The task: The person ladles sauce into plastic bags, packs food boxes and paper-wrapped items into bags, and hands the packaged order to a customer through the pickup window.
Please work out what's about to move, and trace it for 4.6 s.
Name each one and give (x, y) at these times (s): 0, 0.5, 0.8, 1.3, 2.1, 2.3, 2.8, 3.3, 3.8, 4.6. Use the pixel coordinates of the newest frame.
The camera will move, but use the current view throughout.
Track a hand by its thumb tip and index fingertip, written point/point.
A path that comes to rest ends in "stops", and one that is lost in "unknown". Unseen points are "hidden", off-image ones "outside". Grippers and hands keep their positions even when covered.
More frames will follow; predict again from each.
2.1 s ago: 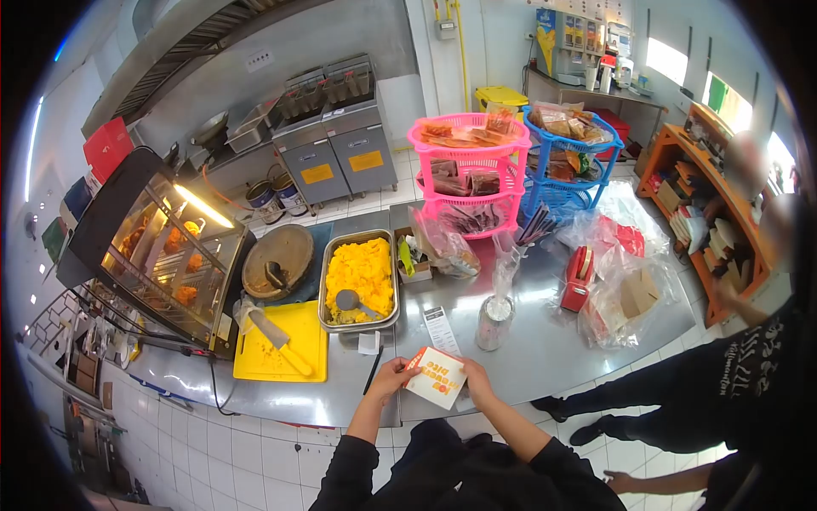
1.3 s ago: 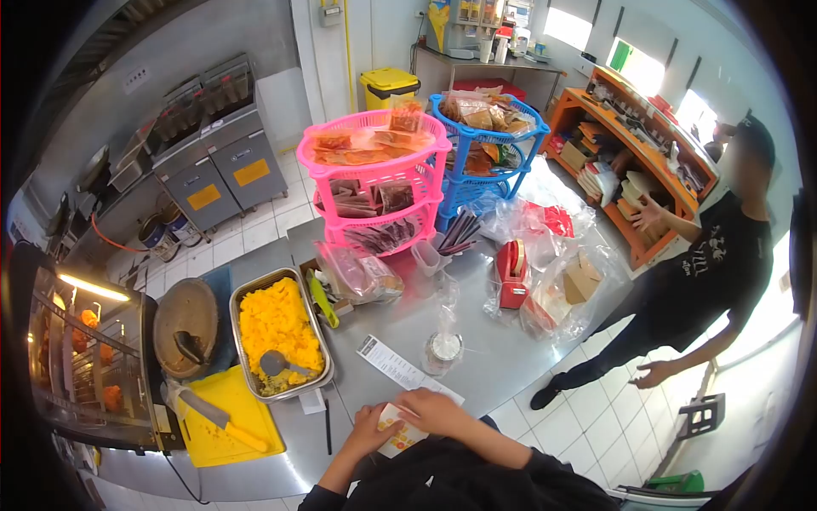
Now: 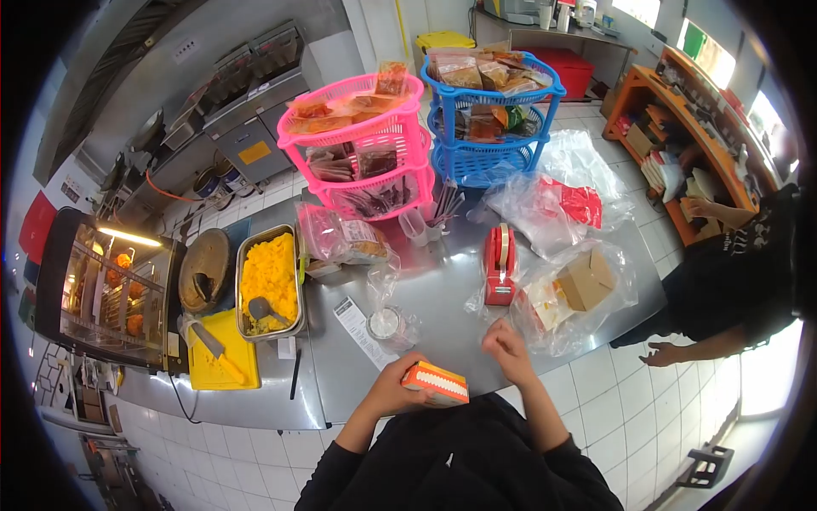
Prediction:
white and orange food box: (437, 385) (474, 384) (484, 397) (513, 388) (514, 411) (514, 401) (633, 275) (553, 324) (548, 320) (488, 392)
clear plastic bag with food boxes: (571, 294) (571, 294) (571, 294) (571, 294) (571, 294) (571, 294) (570, 294) (551, 313) (555, 304) (499, 381)
left hand: (432, 393)/(428, 368) (471, 397)/(474, 366) (484, 405)/(486, 374) (506, 400)/(508, 369) (513, 424)/(518, 393) (517, 412)/(520, 379) (563, 313)/(552, 300) (494, 350)/(489, 347) (514, 354)/(508, 342) (447, 466)/(426, 458)
right hand: (489, 338)/(488, 342) (488, 391)/(497, 373) (493, 381)/(510, 351) (546, 370)/(527, 366) (529, 410)/(527, 397) (515, 391)/(511, 394) (634, 279)/(653, 258) (550, 309)/(547, 294) (555, 313)/(548, 287) (509, 415)/(470, 412)

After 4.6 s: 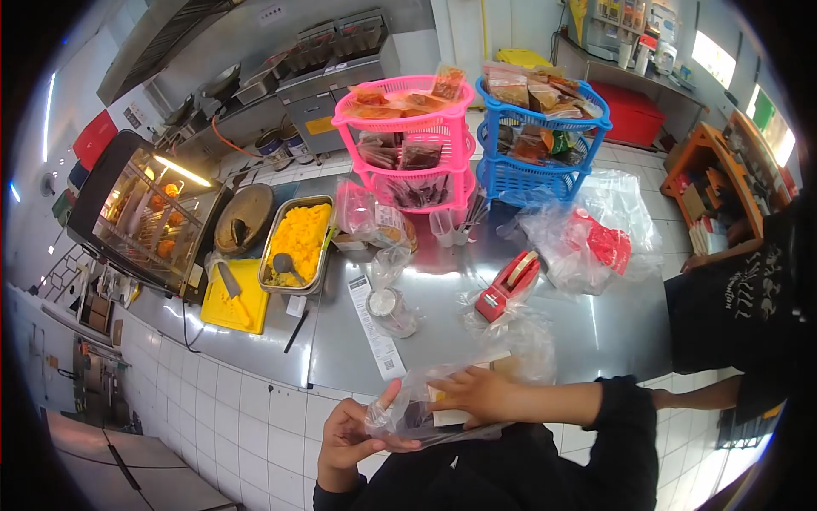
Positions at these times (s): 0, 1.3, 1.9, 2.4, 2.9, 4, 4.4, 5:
white and orange food box: (457, 397) hidden (436, 390) (394, 394) (404, 334) (310, 382) (306, 376) (300, 376)
clear plastic bag with food boxes: (470, 390) (482, 388) (491, 385) (438, 350) (408, 334) (298, 354) (295, 349) (292, 349)
left hand: (380, 442)/(365, 426) (453, 394)/(454, 362) (485, 390)/(477, 381) (384, 310)/(396, 302) (296, 342)/(300, 311) (295, 365)/(294, 352) (288, 365)/(294, 358) (287, 366)/(292, 358)
right hand: (470, 427)/(434, 410) (469, 410)/(457, 396) (435, 417)/(429, 404) (459, 432)/(461, 460) (434, 349)/(407, 328) (437, 247)/(444, 243) (430, 313)/(434, 306) (428, 308)/(431, 299)

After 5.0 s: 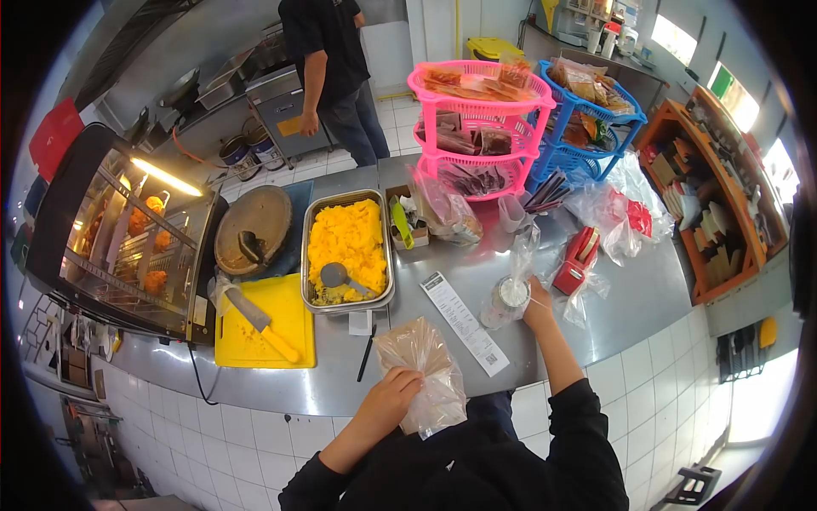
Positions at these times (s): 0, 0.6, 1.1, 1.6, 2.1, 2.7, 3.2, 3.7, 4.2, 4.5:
white and orange food box: (437, 401) (434, 397) (435, 397) (437, 394) (438, 395) (435, 397) (428, 403) (411, 407) stops
clear plastic bag with food boxes: (423, 374) (422, 372) (423, 369) (426, 367) (425, 371) (421, 370) (415, 369) (408, 361) (408, 366) (410, 367)
thin white zip tie: (539, 303) (541, 304) (500, 343) (540, 340) (550, 342) hidden hidden hidden (427, 372) (429, 374)
left hand: (412, 397)/(419, 384) (405, 390)/(414, 373) (411, 392)/(422, 380) (409, 390)/(411, 374) (412, 388)/(415, 383) (411, 392)/(417, 383) (413, 388)/(411, 376) (408, 370)/(408, 364) (409, 378)/(409, 375) (410, 379)/(412, 375)
right hand: (518, 292)/(519, 283) (528, 284)/(528, 279) (504, 340)/(509, 336) (544, 344)/(548, 335) (550, 348)/(552, 345) (512, 363)/(518, 357) (434, 376)/(426, 370) (414, 398)/(396, 389) (420, 385)/(428, 351) (424, 387)/(435, 355)

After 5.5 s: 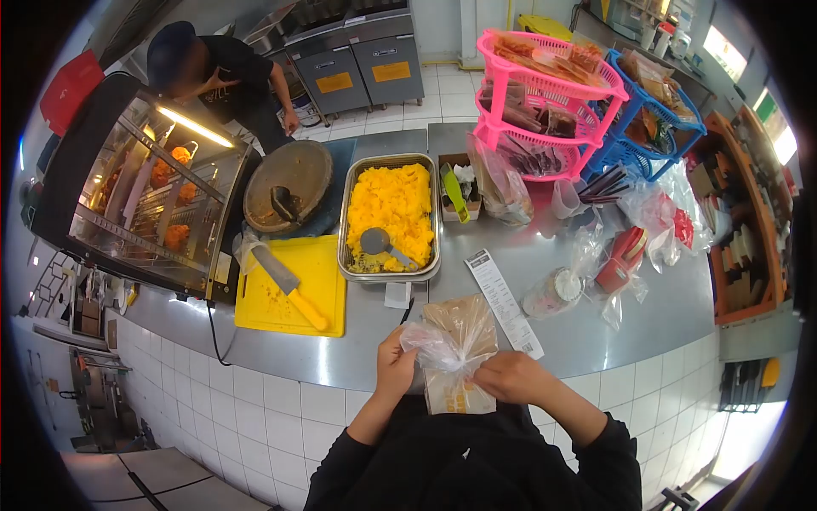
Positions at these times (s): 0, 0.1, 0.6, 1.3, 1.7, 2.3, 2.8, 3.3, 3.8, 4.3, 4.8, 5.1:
white and orange food box: (460, 390) (459, 390) (461, 389) (470, 390) (482, 392) (482, 397) (509, 390) (528, 383) (532, 383) (516, 378) (505, 384) (499, 386)
clear plastic bag with food boxes: (457, 355) (457, 355) (459, 352) (464, 355) (472, 357) (469, 360) (486, 351) (509, 354) (517, 355) (496, 344) (489, 350) (482, 352)
bagged drink cup: (555, 293) (555, 293) (555, 293) (555, 293) (555, 293) (559, 283) (544, 303) (545, 322) (551, 321) (537, 324) (548, 307) (549, 310)
left hand: (420, 348)/(428, 334) (425, 348)/(435, 332) (436, 372)/(436, 362) (434, 385)/(429, 390) (490, 348)/(484, 309) (498, 351)/(499, 323) (528, 337)/(526, 316) (530, 326)/(534, 326) (499, 321)/(529, 313) (505, 323)/(515, 320) (482, 359)/(485, 347) (478, 362)/(485, 351)
right hand: (478, 389)/(481, 380) (480, 368)/(479, 351) (457, 360)/(460, 354) (483, 347)/(492, 332) (579, 266)/(584, 260) (609, 243)/(603, 233) (526, 343)/(516, 316) (567, 196)/(568, 193) (561, 184)/(565, 184) (553, 266)/(554, 256) (510, 352)/(504, 332) (520, 364)/(520, 348)

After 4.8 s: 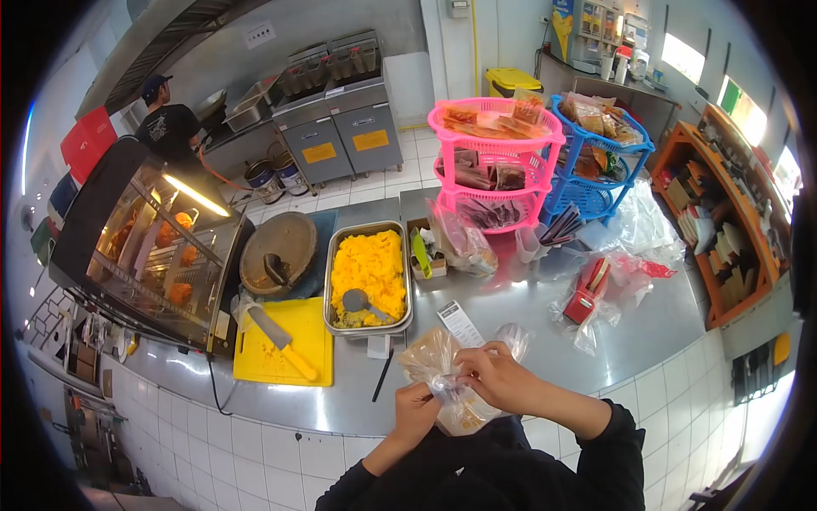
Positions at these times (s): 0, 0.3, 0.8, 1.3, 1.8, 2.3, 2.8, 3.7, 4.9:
white and orange food box: (467, 409) (463, 412) (474, 407) (475, 408) (472, 410) (468, 408) (465, 410) (494, 413) (479, 417)
clear plastic bag with food boxes: (449, 381) (445, 383) (454, 380) (455, 382) (452, 382) (448, 381) (444, 380) (465, 375) (464, 377)
thin white zip tie: hidden hidden (517, 390) (508, 386) (497, 382) (484, 376) (521, 368) (535, 387) (506, 394)
left hand: (447, 390)/(449, 380) (442, 392)/(447, 383) (450, 400)/(456, 392) (454, 401)/(456, 393) (447, 386)/(451, 379) (447, 389)/(450, 382) (443, 404)/(448, 397) (502, 396)/(495, 387) (479, 394)/(482, 392)
right hand: (466, 379)/(457, 362) (477, 390)/(475, 375) (519, 395)/(523, 388) (509, 392)/(502, 382) (495, 382)/(489, 366) (486, 381)/(484, 374) (547, 361)/(545, 359) (554, 389)/(550, 391) (514, 394)/(512, 394)

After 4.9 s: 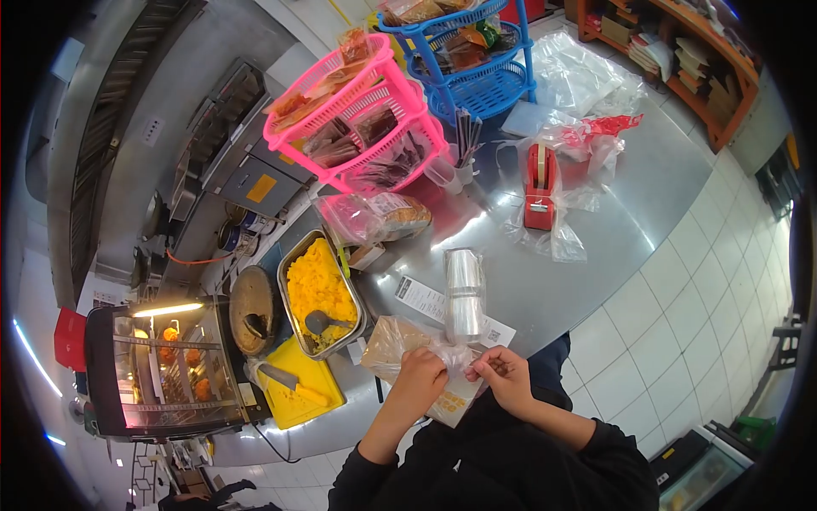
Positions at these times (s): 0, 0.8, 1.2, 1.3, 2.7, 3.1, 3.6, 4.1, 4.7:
white and orange food box: (453, 399) (461, 400) (472, 389) (471, 384) hidden hidden (488, 381) (469, 379) (455, 382)
clear plastic bag with food boxes: (419, 364) (415, 362) (419, 363) (418, 360) (423, 357) (425, 357) (434, 357) (421, 359) (437, 369)
long paper receipt: (438, 307) (438, 307) (438, 307) (438, 307) (438, 307) (438, 307) (438, 307) (404, 285) (526, 287)
left hand: (443, 375)/(447, 370) (441, 385)/(436, 375) (442, 382)/(436, 374) (443, 376)/(437, 370) (461, 380)/(455, 372) (455, 374)/(452, 362) (456, 378)/(454, 364) (447, 403)/(438, 381) (519, 279)/(519, 275)
right hand: (480, 363)/(478, 364) (454, 393)/(443, 388) (449, 376)/(441, 372) (447, 370)/(444, 363) (462, 372)/(466, 371) (453, 373)/(463, 368) (436, 335)/(444, 347) (393, 264)/(389, 256) (574, 213)/(588, 193)

